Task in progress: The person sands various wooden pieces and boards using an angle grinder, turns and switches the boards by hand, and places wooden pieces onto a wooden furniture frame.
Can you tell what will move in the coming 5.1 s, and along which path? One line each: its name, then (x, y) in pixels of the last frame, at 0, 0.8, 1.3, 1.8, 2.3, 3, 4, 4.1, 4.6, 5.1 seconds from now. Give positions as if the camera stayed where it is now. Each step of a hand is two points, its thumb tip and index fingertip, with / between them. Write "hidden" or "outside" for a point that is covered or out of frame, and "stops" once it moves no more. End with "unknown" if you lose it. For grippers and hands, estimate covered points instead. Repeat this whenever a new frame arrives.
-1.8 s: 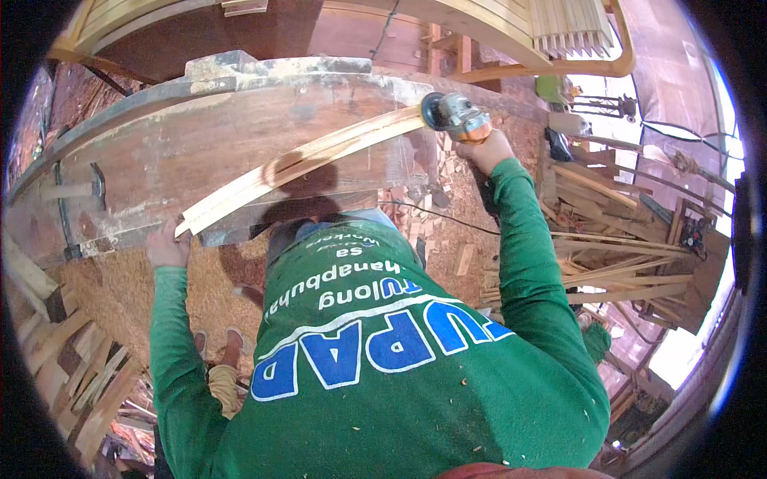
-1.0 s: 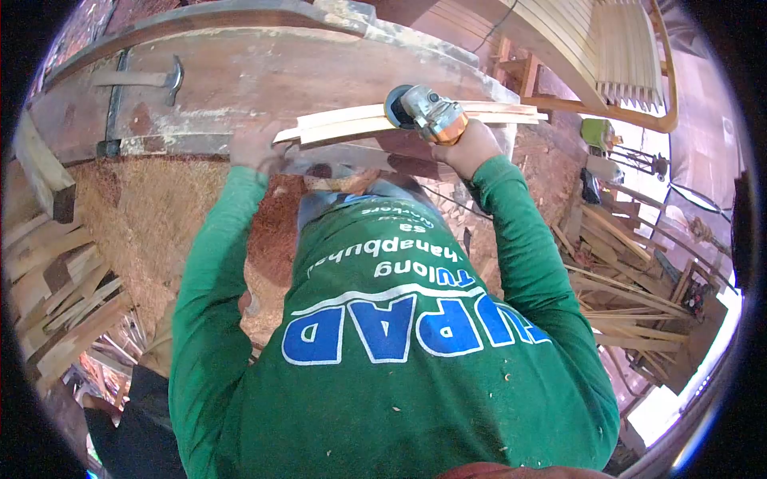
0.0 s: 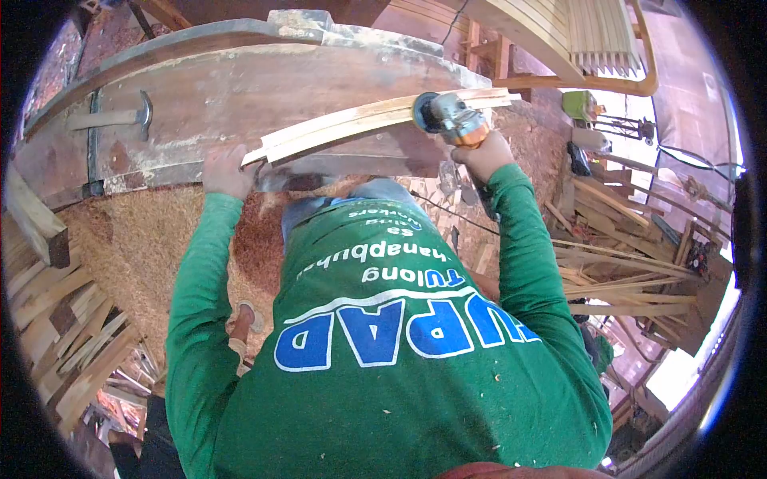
orange and silver angle grinder: (461, 125) (451, 121) (461, 112) (309, 165) (459, 117) (527, 115) (323, 148) (351, 142) (507, 116) (520, 111)
left hand: (258, 161)/(244, 156) (253, 160)/(250, 143) (256, 163)/(249, 150) (260, 164)/(252, 151) (254, 163)/(249, 149) (247, 166)/(243, 148) (262, 164)/(256, 147) (264, 163)/(259, 142) (251, 164)/(248, 145) (248, 165)/(242, 150)
right hand: (455, 154)/(465, 140) (441, 144)/(461, 130) (455, 138)/(467, 119) (328, 193)/(339, 159) (450, 140)/(471, 128) (518, 124)/(529, 118) (328, 183)/(350, 146) (352, 177)/(376, 143) (497, 133)/(513, 122) (516, 126)/(524, 116)

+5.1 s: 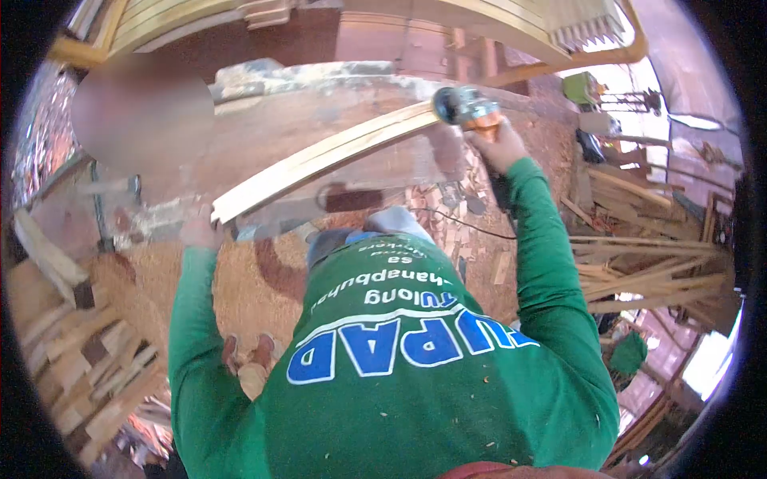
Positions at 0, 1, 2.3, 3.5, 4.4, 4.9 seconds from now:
orange and silver angle grinder: (476, 115) (261, 202) (432, 130) (486, 123) (525, 219) (488, 178)
wooden board with tenon ends: (331, 150) (317, 157) (324, 162) (335, 147) (394, 144) (388, 150)
left hand: (217, 221)/(210, 209) (225, 219)/(214, 210) (219, 224)/(212, 209) (215, 223)/(207, 203) (416, 155)/(405, 119) (402, 123)/(385, 122)
right hand: (471, 135)/(484, 120) (274, 231)/(289, 194) (413, 154)/(436, 138) (473, 141)/(486, 136) (513, 232)/(519, 220) (485, 199)/(498, 187)

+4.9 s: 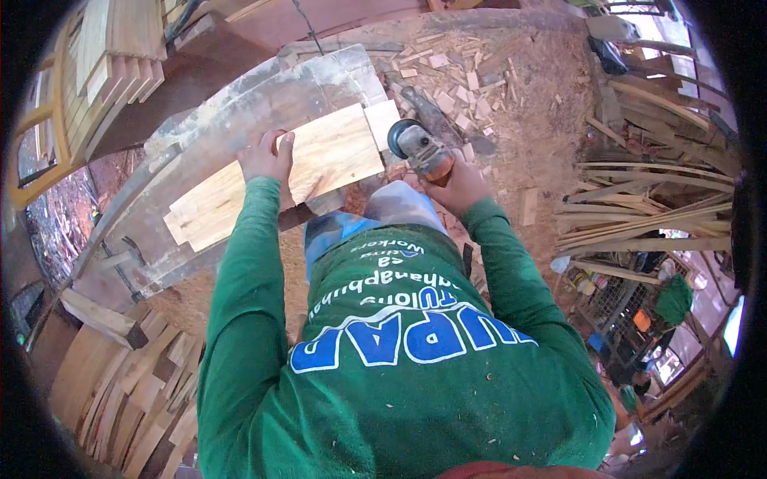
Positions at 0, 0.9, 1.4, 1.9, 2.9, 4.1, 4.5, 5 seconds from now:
orange and silver angle grinder: (428, 156) (423, 135) (415, 103) (419, 131) (418, 112) (417, 129) (417, 140) (483, 130)
wooden board with tenon ends: (291, 168) (284, 171) (285, 173) (277, 174) (277, 173) (278, 171) (280, 171) (283, 174)
left hand: (293, 134)/(283, 134) (290, 135)/(280, 136) (295, 192)/(243, 170) (292, 187)/(243, 165) (288, 190)/(245, 166) (289, 190)/(244, 169) (291, 189)/(250, 173) (389, 129)/(372, 105)
right hand: (425, 187)/(448, 161) (433, 160)/(440, 139) (422, 129)/(430, 111) (431, 157)/(436, 137) (430, 137)/(431, 116) (431, 152)/(433, 133) (438, 155)/(438, 134) (477, 155)/(483, 139)

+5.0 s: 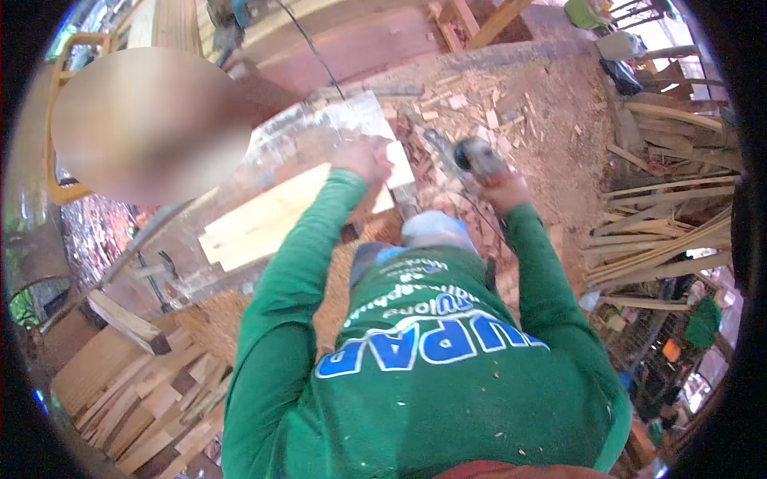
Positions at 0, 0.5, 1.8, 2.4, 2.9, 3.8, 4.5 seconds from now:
orange and silver angle grinder: (485, 165) (531, 224) (508, 150) (460, 193) (438, 177) (433, 172) (425, 148)
wooden board with tenon ends: (302, 206) (283, 207) (283, 222) (307, 209) (312, 205) stops
left hand: (393, 168)/(379, 147) (392, 150)/(380, 133) (302, 233)/(295, 202) (303, 230)/(255, 215) stops
right hand: (480, 189)/(486, 174) (518, 246)/(525, 235) (504, 177)/(509, 165) (461, 223)/(469, 205) (452, 205)/(457, 183) (454, 186)/(448, 166) (439, 166)/(439, 149)

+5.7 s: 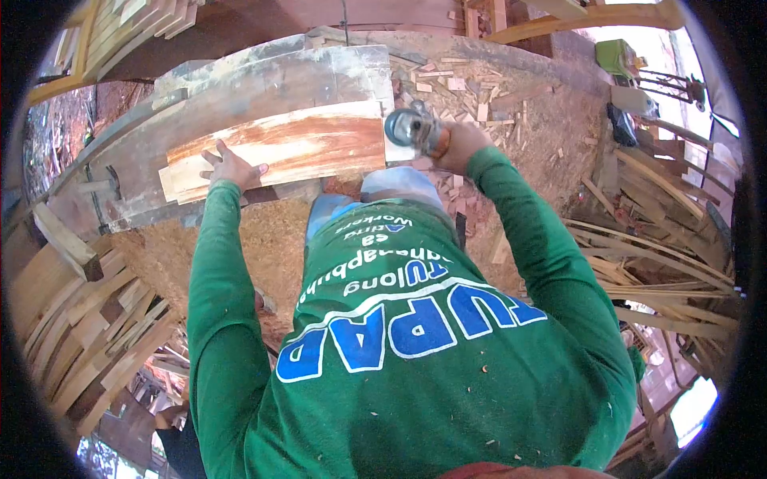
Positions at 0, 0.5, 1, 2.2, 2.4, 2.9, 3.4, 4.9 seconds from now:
orange and silver angle grinder: (424, 134) (430, 127) (429, 120) (425, 155) (433, 120) (453, 105) (501, 224) (491, 175)
wooden board with tenon ends: (283, 146) (261, 159) (258, 160) (280, 146) (284, 143) (290, 145) (289, 146) (284, 114)
left hand: (263, 168)/(216, 144) (264, 169)/(211, 146) (261, 175)/(211, 147) (265, 168)/(216, 142) (263, 168)/(216, 140) (279, 169)/(255, 126) (401, 148)/(407, 113) (293, 131)/(304, 98)
right hand: (436, 158)/(439, 143) (438, 150)/(439, 139) (442, 152)/(445, 131) (437, 178)/(440, 163) (442, 148)/(449, 136) (447, 136)/(459, 124) (485, 239)/(494, 235) (475, 192)/(485, 187)

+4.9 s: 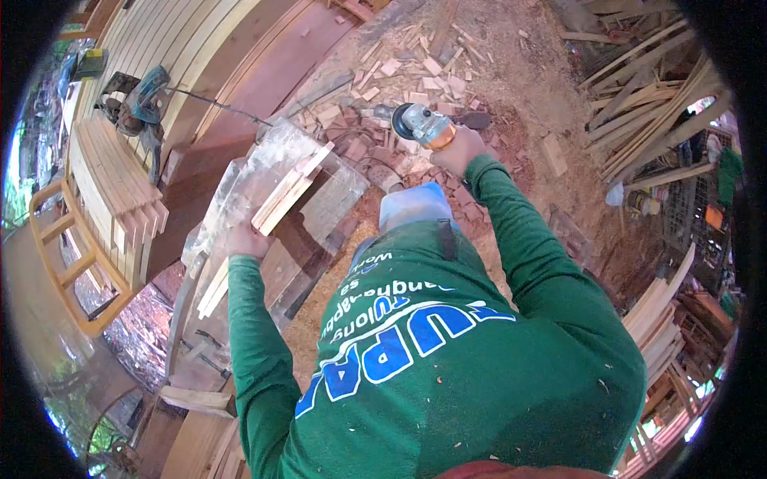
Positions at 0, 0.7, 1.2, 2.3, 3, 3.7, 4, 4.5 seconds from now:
orange and silver angle grinder: (433, 129) (424, 157) (381, 187) (372, 180) (375, 183) (365, 170) (378, 188) (422, 136)
wooden board with tenon ends: (256, 228) (293, 247) (285, 251) hidden (282, 252) stops
left hand: (270, 233)/(260, 206) (315, 250)/(304, 216) (319, 249)/(265, 228) unknown
right hand: (431, 157)/(441, 142) (427, 189)/(435, 169) (402, 208)/(401, 183) (395, 195)/(392, 173) (396, 201)/(395, 178) (384, 191)/(384, 168) (398, 207)/(396, 185) (419, 170)/(424, 157)

